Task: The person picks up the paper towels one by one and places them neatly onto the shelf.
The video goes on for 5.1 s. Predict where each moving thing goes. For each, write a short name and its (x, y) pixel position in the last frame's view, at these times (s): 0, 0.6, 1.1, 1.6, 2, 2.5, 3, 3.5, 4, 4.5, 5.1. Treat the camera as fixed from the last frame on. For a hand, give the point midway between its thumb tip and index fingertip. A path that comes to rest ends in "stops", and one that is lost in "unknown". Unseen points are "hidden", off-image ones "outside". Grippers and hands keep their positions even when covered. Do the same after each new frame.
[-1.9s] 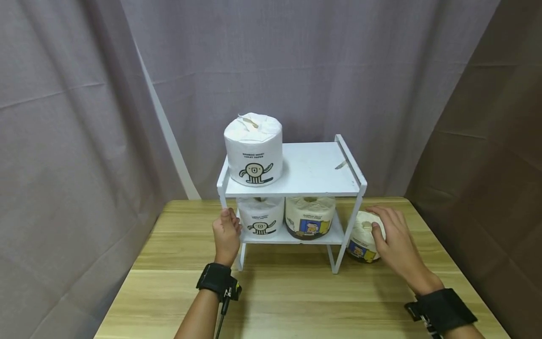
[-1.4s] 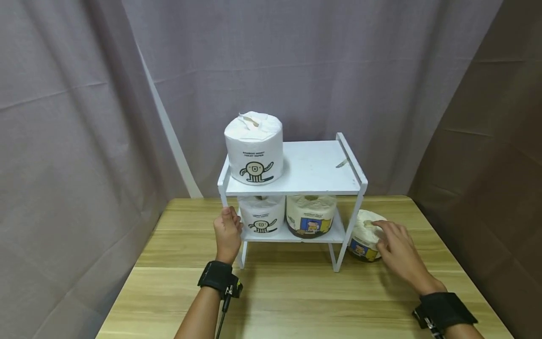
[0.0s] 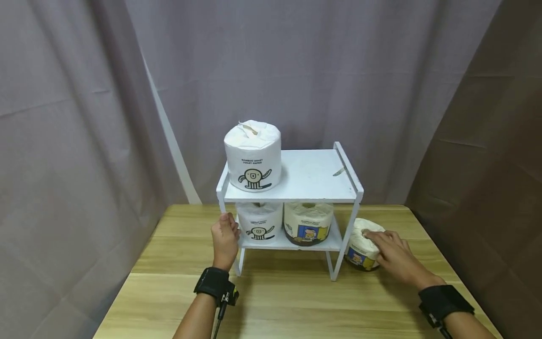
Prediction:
cream paper roll with blue and yellow cartoon wrapper: (364, 244) (365, 246) (366, 246) (370, 244) (372, 245) (376, 243) (379, 240) (383, 233) (385, 231) (389, 223) (395, 220)
right hand: (378, 243) (377, 245) (379, 246) (384, 247) (387, 248) (392, 247) (394, 244) (399, 238) (403, 236) (408, 230) (414, 226)

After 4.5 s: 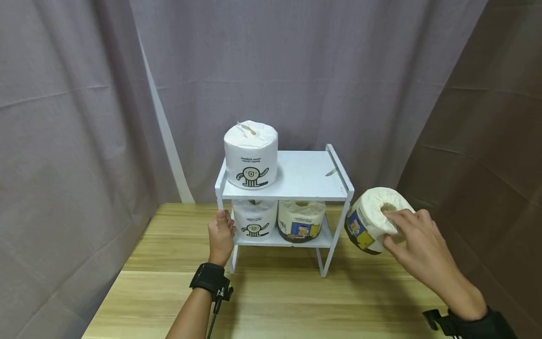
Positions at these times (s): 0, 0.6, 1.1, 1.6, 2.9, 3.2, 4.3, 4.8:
cream paper roll with blue and yellow cartoon wrapper: (377, 220) (382, 217) (387, 210) (393, 199) (394, 177) (382, 173) (335, 161) (321, 159)
right hand: (393, 226) (398, 222) (403, 217) (409, 207) (411, 188) (399, 182) (350, 165) (336, 161)

